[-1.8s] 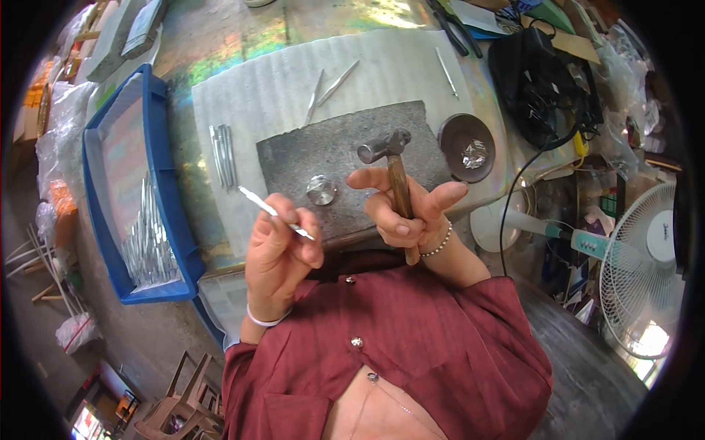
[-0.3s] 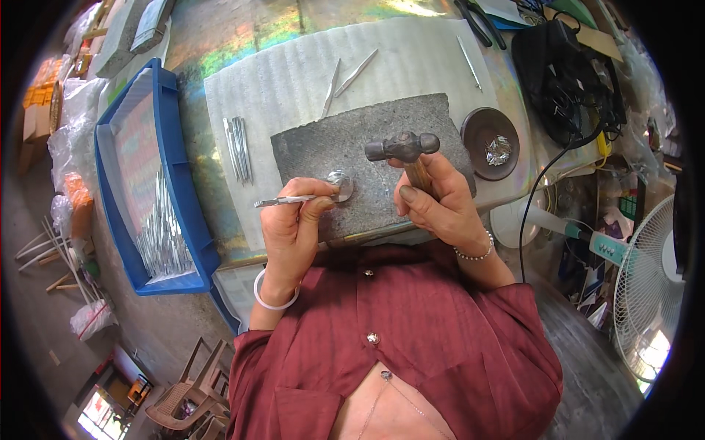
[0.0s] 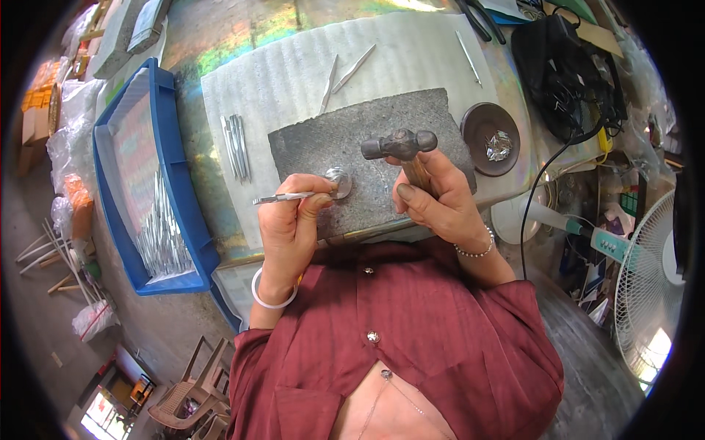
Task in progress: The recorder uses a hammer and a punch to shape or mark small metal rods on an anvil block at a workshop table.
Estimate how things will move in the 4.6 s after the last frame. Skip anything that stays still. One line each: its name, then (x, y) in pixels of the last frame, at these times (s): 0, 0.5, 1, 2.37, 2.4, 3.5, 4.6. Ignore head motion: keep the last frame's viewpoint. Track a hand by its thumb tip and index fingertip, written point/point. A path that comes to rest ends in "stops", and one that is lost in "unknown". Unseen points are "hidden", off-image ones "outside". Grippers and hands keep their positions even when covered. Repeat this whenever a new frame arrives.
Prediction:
ball-peen hammer with wooden handle: (414, 170) (394, 207) (275, 253) (399, 423) outside (368, 153) (367, 162)
slim silver metal rod: (294, 197) (345, 215) (355, 212) (349, 204) (346, 205) (258, 181) (285, 209)
left hand: (323, 193)/(326, 189) (335, 206)/(344, 192) (341, 207)/(343, 195) (334, 201)/(345, 192) (335, 201)/(347, 192) (280, 199)/(297, 204) (297, 220)/(305, 213)
right hand: (402, 193)/(391, 152) (377, 229)/(366, 191) (370, 242)/(354, 206) (462, 304)/(439, 275) (476, 333)/(466, 310) (421, 176)/(403, 136) (475, 50)/(474, 39)

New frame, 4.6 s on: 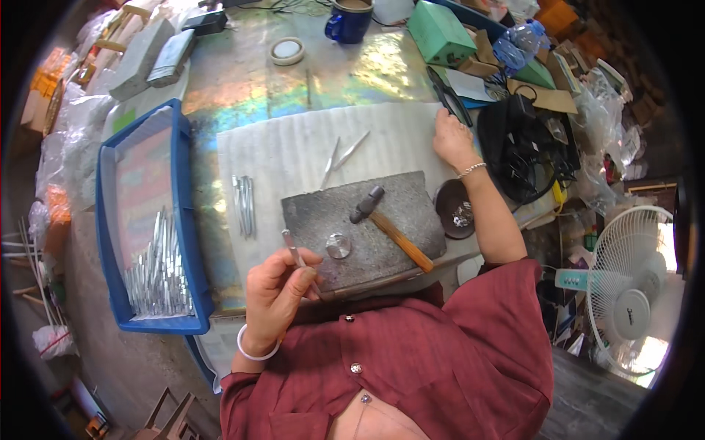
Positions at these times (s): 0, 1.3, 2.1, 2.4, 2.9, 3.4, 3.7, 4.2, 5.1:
slim silver metal rod: (300, 260) (345, 279) (351, 290) (353, 293) (356, 276) (289, 260) (287, 258) (303, 246) (304, 244)
slim silver metal rod with small screws: hidden (352, 259) (359, 288) (362, 290) (364, 274) (426, 134) (416, 128) stops
left hand: (310, 269)/(316, 264) (349, 284)/(347, 280) (357, 265)/(354, 268) (364, 267)/(358, 271) (366, 258)/(359, 257) (302, 263)/(294, 254) (310, 263)/(307, 259) (325, 251)/(326, 246) (324, 249)/(326, 245)
right hand: (445, 131)/(444, 121) (349, 268)/(356, 266) (355, 237)/(361, 248) (364, 238)/(369, 249) (373, 218)/(375, 232) (411, 104)/(418, 102) (401, 193)/(401, 167) (398, 245)/(395, 211) (399, 239)/(395, 209)

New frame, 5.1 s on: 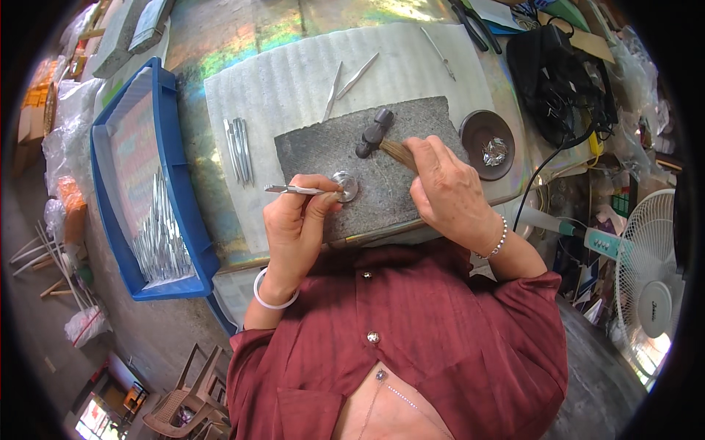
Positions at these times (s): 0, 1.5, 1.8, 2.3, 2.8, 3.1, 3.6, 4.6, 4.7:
ball-peen hammer with wooden handle: (402, 155) (386, 245) (376, 250) (569, 411) (403, 155) (394, 147) (399, 153) stops
slim silver metal rod: (304, 190) (357, 202) (353, 200) (356, 204) (266, 181) (259, 171) (259, 205) (351, 220) (351, 221)
slim silver metal rod with small screws: (438, 53) (438, 53) (438, 53) (438, 53) (438, 53) (438, 53) (430, 40) (358, 199) (358, 200)
left hand: (328, 194)/(331, 189) (339, 203)/(349, 194) (342, 201)/(351, 194) (340, 202)/(351, 195) (288, 187)/(304, 188) (276, 176)/(295, 173) (287, 208)/(293, 191) (346, 229)/(348, 212) (347, 230)/(350, 213)
right hand: (420, 180)/(414, 145) (432, 259)/(408, 215) (429, 260)/(403, 213) (435, 266)/(411, 226) (428, 178)/(415, 136) (421, 161)/(411, 127) (436, 46)/(440, 36) (352, 212)/(357, 197) (352, 215)/(356, 198)

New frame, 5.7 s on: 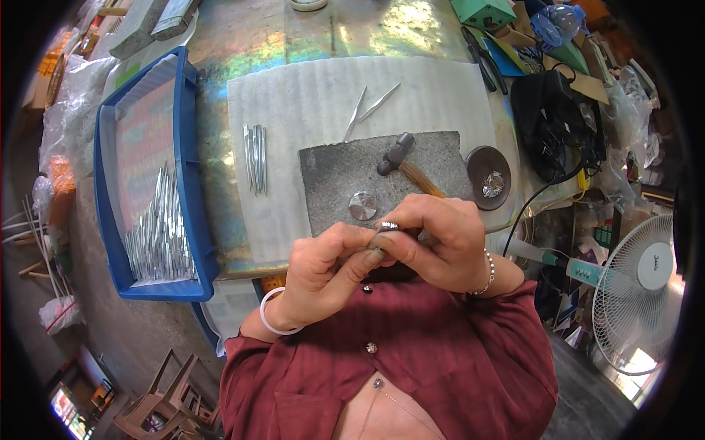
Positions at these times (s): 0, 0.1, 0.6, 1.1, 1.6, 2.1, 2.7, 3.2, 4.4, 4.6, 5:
slim silver metal rod: (377, 249) (376, 244) (370, 255) (382, 259) (398, 258) (419, 250) (409, 240) (388, 264) (353, 223) (364, 229) (352, 265)
slim silver metal rod with small screws: (388, 227) (385, 221) (375, 256) (388, 259) (403, 258) (424, 251) (415, 240) (397, 262) (469, 93) stops
left hand: (375, 255)/(380, 242) (375, 253)/(378, 245) (379, 225)/(374, 240) (398, 229)/(391, 241) (417, 241)/(410, 245) (439, 234)/(424, 240) (433, 217)/(418, 228) (412, 244)/(400, 250) (318, 218)/(317, 211) (361, 254)/(356, 250) (355, 277)/(352, 276)
right hand: (383, 238)/(391, 227) (380, 234)/(390, 225) (376, 188)/(381, 201) (395, 192)/(400, 206) (425, 197)/(423, 210) (448, 193)/(446, 205) (437, 184)/(437, 200) (424, 203)/(417, 214) (377, 231)/(360, 202) (367, 232)/(362, 231) (346, 239)/(350, 242)

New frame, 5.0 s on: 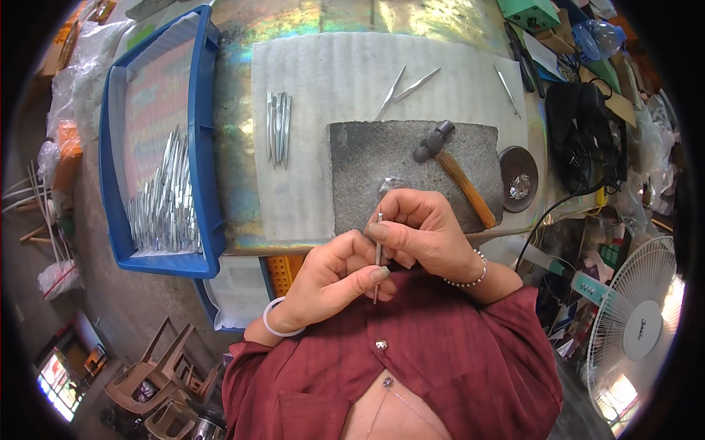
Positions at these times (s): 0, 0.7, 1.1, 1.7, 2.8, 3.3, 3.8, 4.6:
slim silver metal rod: (378, 257) (373, 251) (373, 254) (402, 248) (410, 241) (425, 234) (439, 226) (385, 255)
left hand: (379, 271)/(374, 268) (377, 266)/(380, 258) (376, 267)/(384, 257) (406, 267)/(415, 251) (415, 256)/(403, 252) (427, 252)/(418, 249) (435, 243)/(430, 238) (386, 270)/(396, 263)
right hand: (375, 230)/(379, 233) (366, 221)/(368, 227) (365, 221)/(369, 229) (400, 220)/(396, 226) (410, 213)/(412, 218) (427, 200)/(424, 205) (449, 190)/(440, 197) (381, 229)/(369, 233)

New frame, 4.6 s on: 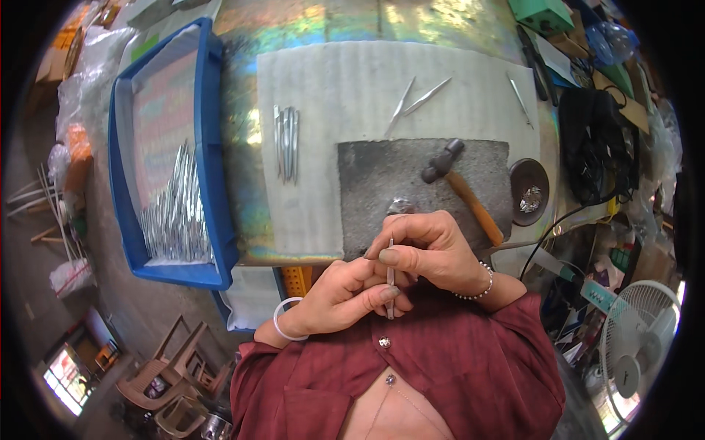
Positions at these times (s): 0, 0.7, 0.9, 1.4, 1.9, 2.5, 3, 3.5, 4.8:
slim silver metal rod: (391, 277) (343, 285) (333, 282) (324, 277) (327, 273) (328, 269) stops
left hand: (392, 291)/(402, 283) (344, 293)/(361, 291) (332, 274)/(355, 268) (329, 275)/(332, 231) (329, 272)/(332, 226) (326, 265)/(337, 229) (327, 266)/(337, 231) (330, 262)/(338, 230) (336, 264)/(331, 250)
right hand: (387, 254)/(375, 257) (333, 260)/(330, 264) (330, 263)/(319, 258) (323, 248)/(308, 228) (321, 248)/(311, 227) (325, 238)/(307, 230) (325, 236)/(309, 228) (324, 235)/(308, 226) (327, 233)/(313, 231)

